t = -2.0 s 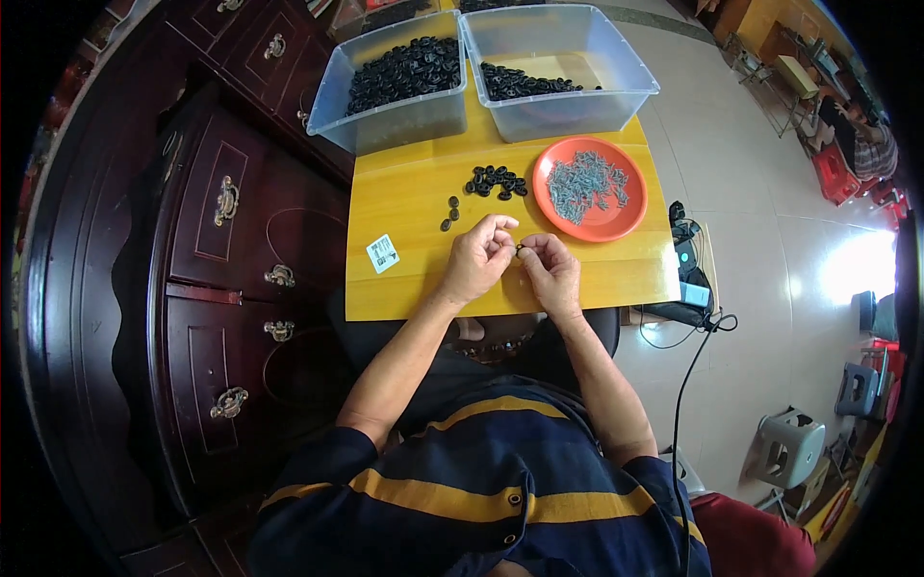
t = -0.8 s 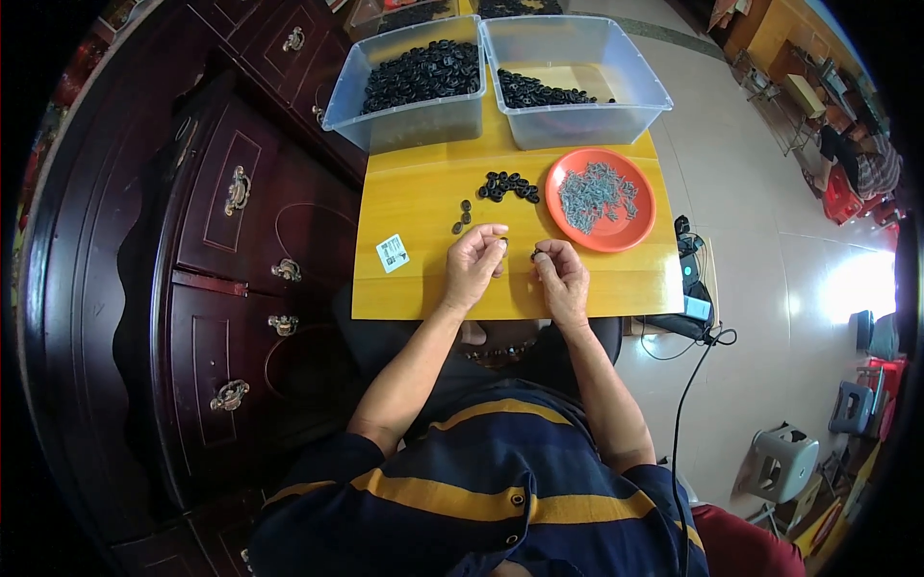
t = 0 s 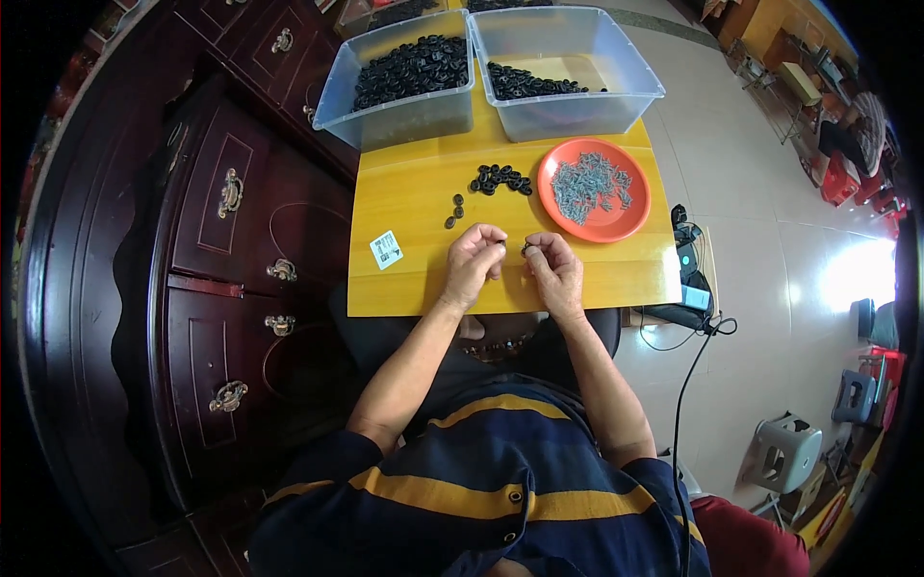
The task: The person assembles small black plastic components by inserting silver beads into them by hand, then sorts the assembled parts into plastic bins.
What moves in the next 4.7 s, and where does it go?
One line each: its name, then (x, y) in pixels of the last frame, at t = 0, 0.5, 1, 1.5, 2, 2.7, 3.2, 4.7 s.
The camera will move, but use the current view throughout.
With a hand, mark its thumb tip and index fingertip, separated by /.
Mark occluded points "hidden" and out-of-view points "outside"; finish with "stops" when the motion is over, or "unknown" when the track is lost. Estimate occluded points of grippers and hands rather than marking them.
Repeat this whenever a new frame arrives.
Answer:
small black plastic component: (525, 250) (526, 248) (523, 251) (520, 251) (519, 252) (519, 252) (517, 247) (507, 244)
left hand: (503, 250)/(505, 236) (496, 245)/(498, 240) (497, 249)/(496, 235) (506, 258)/(504, 241) (509, 262)/(508, 243) (512, 264)/(512, 244) (516, 263)/(521, 239) (507, 251)/(510, 235)
right hand: (530, 250)/(529, 242) (529, 249)/(528, 241) (527, 251)/(527, 243) (525, 253)/(525, 245) (522, 255)/(522, 249) (523, 253)/(521, 249) (522, 244)/(515, 251) (516, 239)/(509, 244)

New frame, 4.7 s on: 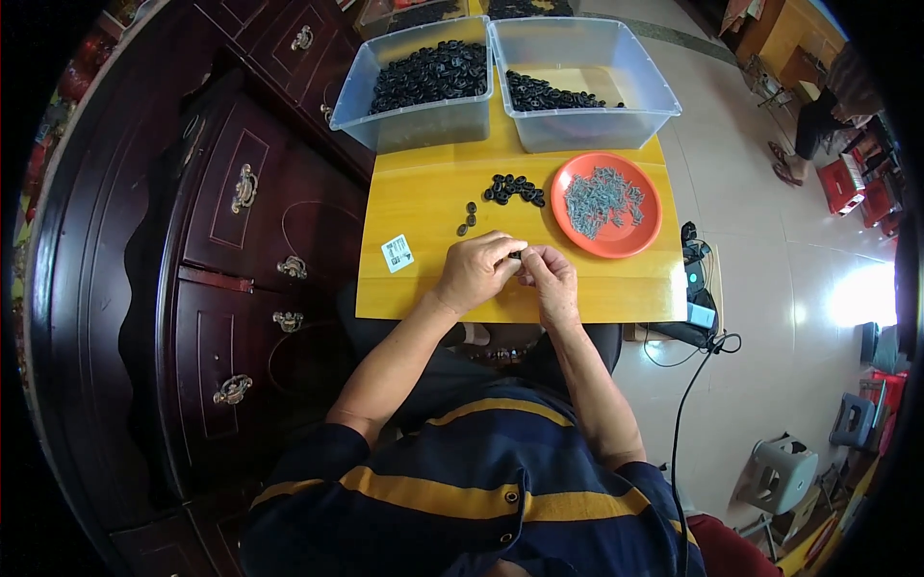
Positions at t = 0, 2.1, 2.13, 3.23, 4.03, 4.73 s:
small handful of black plastic parts: (513, 190) (526, 194) (527, 199) (521, 210) (517, 248) hidden
left hand: (518, 262)/(522, 246) (537, 224)/(543, 188) (536, 227)/(543, 191) (544, 246)/(542, 199) (529, 267)/(530, 255) (523, 348)/(531, 339)
right hand: (528, 250)/(520, 255) (516, 271)/(515, 271) (516, 271)/(515, 271) (581, 189)/(577, 180) (523, 336)/(504, 339) (518, 317)/(493, 317)

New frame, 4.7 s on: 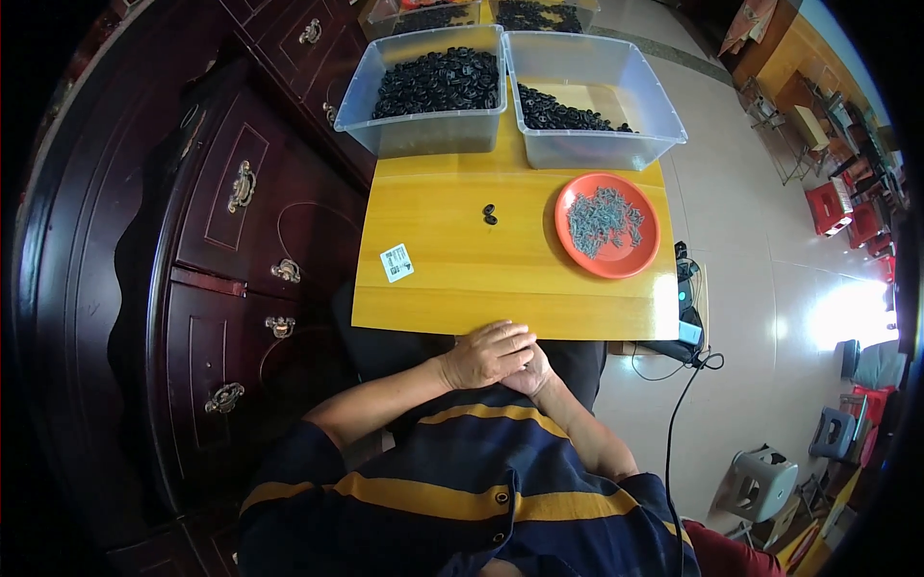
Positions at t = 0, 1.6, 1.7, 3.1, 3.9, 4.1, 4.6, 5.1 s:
clear plastic bin, partly filled with black parts: (591, 102) (591, 94) (593, 92) (608, 103) (609, 92) (606, 94) (610, 91) (601, 95)
large handful of black plastic parts: hidden hidden hidden hidden (548, 122) (546, 124) (571, 82) (568, 71)
left hand: (520, 361)/(527, 353) (563, 152)/(559, 151) (565, 152)/(560, 155) (569, 200)/(566, 198) (551, 172)/(554, 173) (551, 171)/(550, 172) (549, 160)/(549, 156) (539, 133)/(544, 124)
right hand: (513, 329)/(489, 329) (620, 229)/(612, 219) (629, 222)/(620, 211) (565, 80)/(570, 61) (528, 131)/(542, 126) (536, 132)/(544, 128) (564, 81)/(561, 96) (560, 50)/(559, 64)

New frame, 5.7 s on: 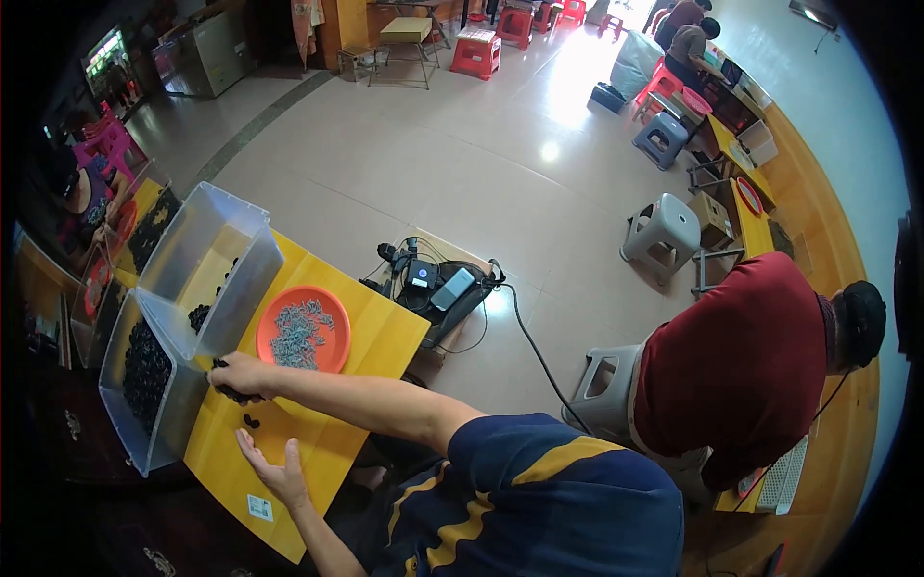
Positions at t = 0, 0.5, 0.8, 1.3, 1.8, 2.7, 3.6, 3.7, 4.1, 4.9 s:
large handful of black plastic parts: (231, 385) (250, 409) (254, 412) (256, 421) (263, 434) (268, 442) (278, 436) stops
left hand: (290, 442)/(241, 428) (298, 431)/(240, 427) (295, 430)/(240, 426) (293, 430)/(243, 425) (290, 433)/(249, 422) (292, 436)/(249, 422) (252, 454)/(225, 441) (281, 470)/(246, 459) (309, 464)/(264, 456) (323, 463)/(310, 455)
right hand: (213, 379)/(225, 391) (242, 406)/(253, 406) (252, 418)/(259, 411) (253, 427)/(261, 419) (261, 434)/(259, 424) (255, 432)/(255, 425) (267, 402)/(259, 403) (288, 400)/(278, 404) (322, 406)/(314, 413) (317, 418)/(317, 424)

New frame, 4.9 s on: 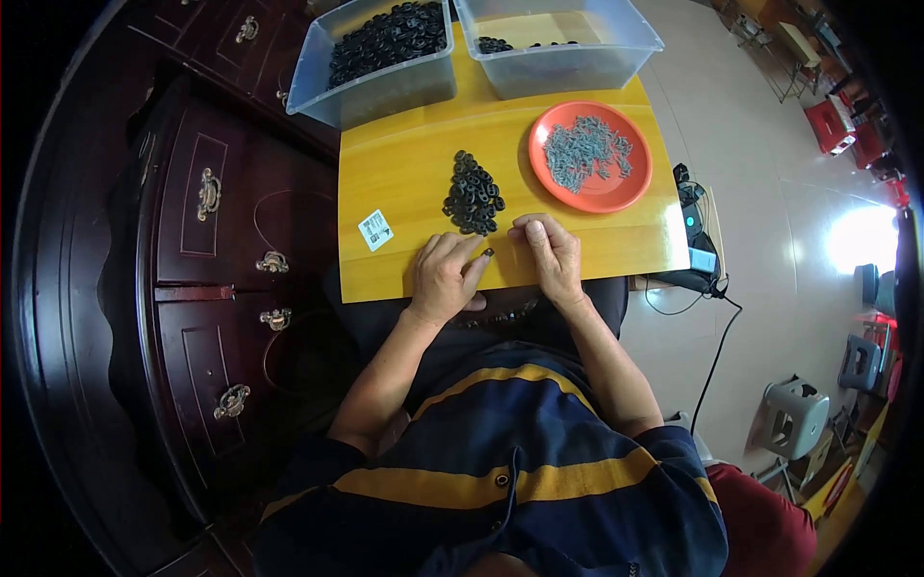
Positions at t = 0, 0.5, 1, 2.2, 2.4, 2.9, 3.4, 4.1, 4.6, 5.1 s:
tiny silver metal insert: hidden hidden hidden hidden hidden (508, 267) (500, 259) (491, 237) (494, 228) hidden
left hand: (484, 258)/(481, 240) (489, 252)/(484, 248) (487, 257)/(482, 256) (479, 248)/(479, 243) (488, 253)/(486, 245) (505, 274)/(506, 269) (494, 262)/(494, 262) (485, 241)/(483, 245) (487, 230)/(486, 234) (496, 230)/(495, 230)
right hand: (532, 222)/(519, 226) (613, 192)/(613, 184) (621, 175)/(628, 172) (612, 160)/(618, 159) (545, 226)/(549, 221) (512, 269)/(518, 257) (503, 259)/(512, 252) (500, 242)/(512, 236) (509, 234)/(518, 229) (530, 209)/(537, 211)

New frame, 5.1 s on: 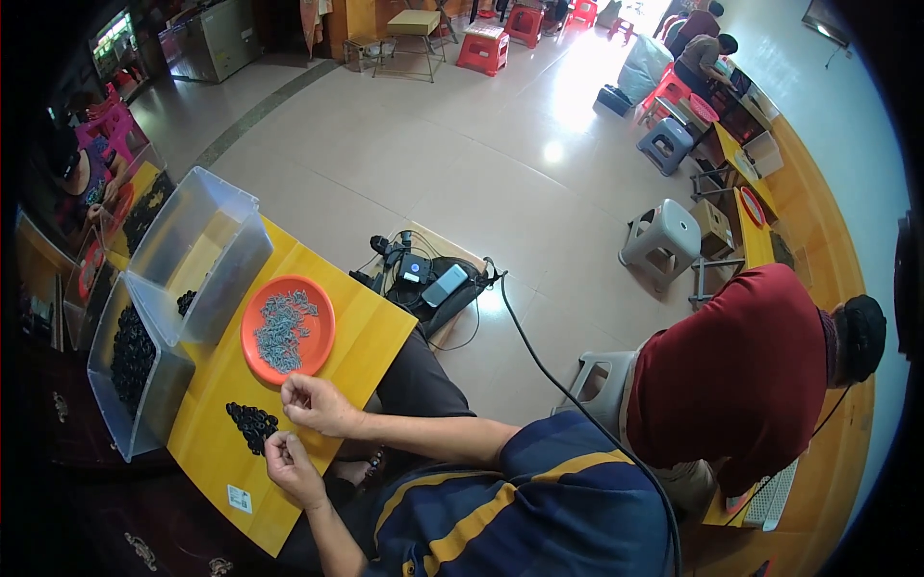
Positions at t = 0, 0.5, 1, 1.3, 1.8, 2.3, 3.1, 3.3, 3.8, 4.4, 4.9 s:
tiny silver metal insert: hidden hidden hidden (279, 450) (273, 447) (278, 446) hidden hidden (289, 446) (295, 453) (298, 454)
small black plastic component: hidden hidden hidden hidden hidden hidden hidden (281, 441) (303, 431) (301, 443) (302, 445)
left hand: (288, 436)/(289, 436) (295, 439)/(297, 441) (280, 444)/(281, 443) (261, 448)/(263, 445) (264, 454)/(268, 449) (277, 453)/(279, 448) (271, 465)/(274, 461) (274, 466)/(276, 466) (287, 451)/(288, 453) (291, 457)/(290, 459) (293, 459)/(291, 461)
right hand: (286, 407)/(291, 404) (303, 333)/(301, 327) (287, 382)/(284, 375) (282, 455)/(284, 448) (278, 450)/(276, 452) (283, 436)/(282, 440) (285, 447)/(279, 439) (287, 439)/(282, 433) (307, 432)/(300, 428) (306, 442)/(298, 437) (307, 444)/(300, 440)

